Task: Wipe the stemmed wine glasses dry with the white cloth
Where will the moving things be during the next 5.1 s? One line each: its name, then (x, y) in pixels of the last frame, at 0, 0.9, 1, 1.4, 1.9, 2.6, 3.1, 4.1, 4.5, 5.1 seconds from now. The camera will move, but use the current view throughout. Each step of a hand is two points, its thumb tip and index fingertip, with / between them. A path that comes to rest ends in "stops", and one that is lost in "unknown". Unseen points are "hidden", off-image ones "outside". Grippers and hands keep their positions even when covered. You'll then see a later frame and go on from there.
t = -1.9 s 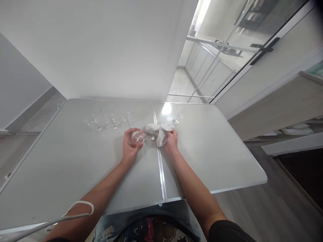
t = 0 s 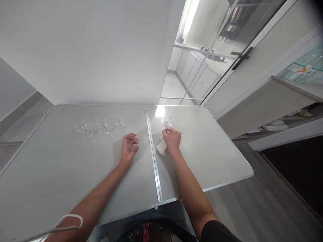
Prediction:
white cloth: (163, 147) (175, 141) (175, 140) (174, 141) (175, 140) (168, 142) (160, 146) (148, 139) (143, 145) (150, 137)
clear stemmed wine glass: (168, 125) (184, 126) (184, 126) (184, 123) (187, 120) stops
clear stemmed wine glass: (120, 124) (120, 124) (120, 124) (120, 124) (120, 124) (120, 124) (122, 126) (136, 137) (138, 139) (143, 139)
left hand: (137, 145)/(134, 136) (140, 145)/(138, 140) (140, 146)/(138, 140) (140, 146)/(138, 140) (128, 138)/(124, 137) (127, 134)/(117, 126) (127, 134)/(118, 125) (137, 140)/(134, 132) (137, 142)/(139, 135) (139, 144)/(140, 134)
right hand: (165, 131)/(164, 131) (182, 129)/(187, 126) (183, 130)/(188, 125) (182, 131)/(184, 126) (182, 131)/(185, 126) (177, 127)/(174, 125) (165, 129)/(162, 129) (151, 141)/(150, 131) (147, 147)/(144, 128) (148, 136)/(152, 125)

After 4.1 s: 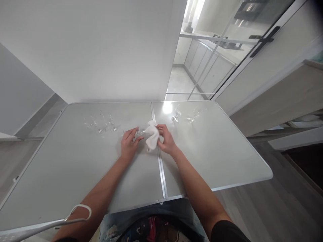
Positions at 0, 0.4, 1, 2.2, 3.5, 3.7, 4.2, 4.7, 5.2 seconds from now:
white cloth: (152, 136) (148, 141) (154, 133) (152, 135) (150, 138) (154, 138) (154, 140) (154, 137) (153, 137)
clear stemmed wine glass: (141, 134) (143, 135) (148, 135) stops
left hand: (142, 136)/(139, 128) (142, 138)/(143, 131) stops
right hand: (155, 138)/(155, 127) (151, 143)/(148, 125) (153, 133)/(157, 121) (151, 136)/(153, 124) (151, 141)/(149, 129) (153, 138)/(153, 126) (153, 141)/(151, 130) (150, 142)/(152, 128) (151, 141)/(151, 126)

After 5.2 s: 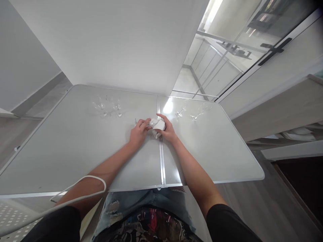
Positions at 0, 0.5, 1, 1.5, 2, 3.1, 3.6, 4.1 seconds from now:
white cloth: (158, 126) (158, 127) (168, 122) (174, 119) (166, 121) (162, 125) (157, 126) (164, 125)
clear stemmed wine glass: (152, 124) (153, 124) (160, 127) (160, 124) (159, 124) (160, 127) (158, 125) (162, 128)
left hand: (149, 126)/(150, 120) (149, 126)/(151, 120) (151, 127)/(147, 121) (155, 129)/(152, 134) (153, 130)/(153, 136) (156, 135)/(152, 138) (158, 135)/(154, 138) (157, 134)/(154, 141)
right hand: (155, 129)/(157, 115) (155, 131)/(157, 116) (167, 121)/(171, 115) (182, 115)/(177, 111) (175, 115)/(165, 115) (158, 126)/(162, 123) (155, 130)/(157, 126) (160, 125)/(162, 123)

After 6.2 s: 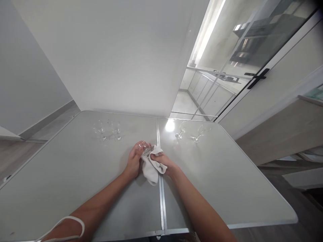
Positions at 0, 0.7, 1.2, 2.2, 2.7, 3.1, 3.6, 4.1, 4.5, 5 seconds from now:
white cloth: (152, 165) (144, 159) (151, 165) (164, 147) (159, 150) (159, 150) (159, 149) (164, 146) (159, 150) (155, 167)
left hand: (141, 147)/(143, 143) (137, 145)/(137, 139) (135, 143)/(141, 141) (139, 146)/(137, 138) (149, 154)/(141, 142) (150, 156)/(143, 143) (148, 152)/(141, 140) (145, 148)/(138, 139) (146, 149)/(139, 139) (149, 153)/(142, 141)
right hand: (149, 156)/(149, 154) (148, 162)/(142, 156) (147, 155)/(150, 159) (167, 142)/(164, 142) (158, 147)/(160, 146) unknown

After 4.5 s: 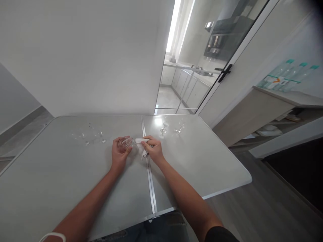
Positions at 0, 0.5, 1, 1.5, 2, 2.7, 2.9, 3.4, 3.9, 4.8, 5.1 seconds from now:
white cloth: (144, 147) (143, 163) (165, 146) (172, 149) (176, 154) (152, 159) (147, 153) (147, 145) (151, 137) (145, 146) (147, 147)
clear stemmed wine glass: (128, 143) (131, 147) (164, 134) (167, 136) stops
clear stemmed wine glass: (101, 135) (101, 135) (101, 135) (101, 135) (101, 135) (101, 135) (101, 137) (106, 138) (140, 144) (141, 148) (143, 150)
left hand: (132, 147)/(124, 139) (135, 151)/(127, 141) (133, 149)/(132, 142) (131, 147)/(132, 145) (130, 146)/(130, 148) (107, 142)/(99, 139) (109, 139)/(98, 136) (110, 138)/(110, 139) (137, 150)/(133, 147) (137, 153)/(136, 150) (140, 157)/(138, 156)
right hand: (142, 142)/(147, 152) (137, 152)/(138, 150) (164, 138)/(163, 139) (168, 142)/(168, 141) (169, 151)/(174, 149) (155, 152)/(150, 153) (151, 157)/(146, 142) (148, 139)/(148, 143) (152, 138)/(153, 137) (148, 138)/(145, 135) (152, 142)/(147, 141)

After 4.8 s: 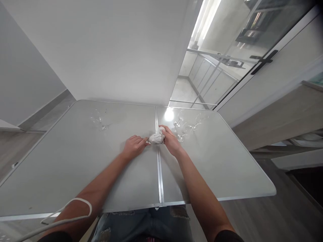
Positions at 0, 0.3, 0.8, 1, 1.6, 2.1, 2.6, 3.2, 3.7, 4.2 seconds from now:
white cloth: (157, 137) (160, 139) (154, 137) (153, 141) (156, 138) (154, 141) (156, 135) (160, 138) (160, 130) (159, 137)
left hand: (148, 143)/(148, 140) (151, 147)/(149, 146) (148, 143)/(146, 143) (147, 144)/(143, 147) (149, 143)/(148, 142) (146, 142)/(147, 151) (148, 141)/(146, 139) (150, 144)/(148, 150) (148, 142)/(149, 146) (153, 146)/(152, 148)
right hand: (162, 130)/(158, 126) (166, 134)/(160, 132) (159, 142)/(158, 125) (156, 145)/(154, 127) (158, 133)/(157, 127) (155, 148)/(152, 132) (160, 132)/(162, 123) (156, 144)/(159, 129) (169, 128)/(162, 125) (157, 137)/(158, 135)

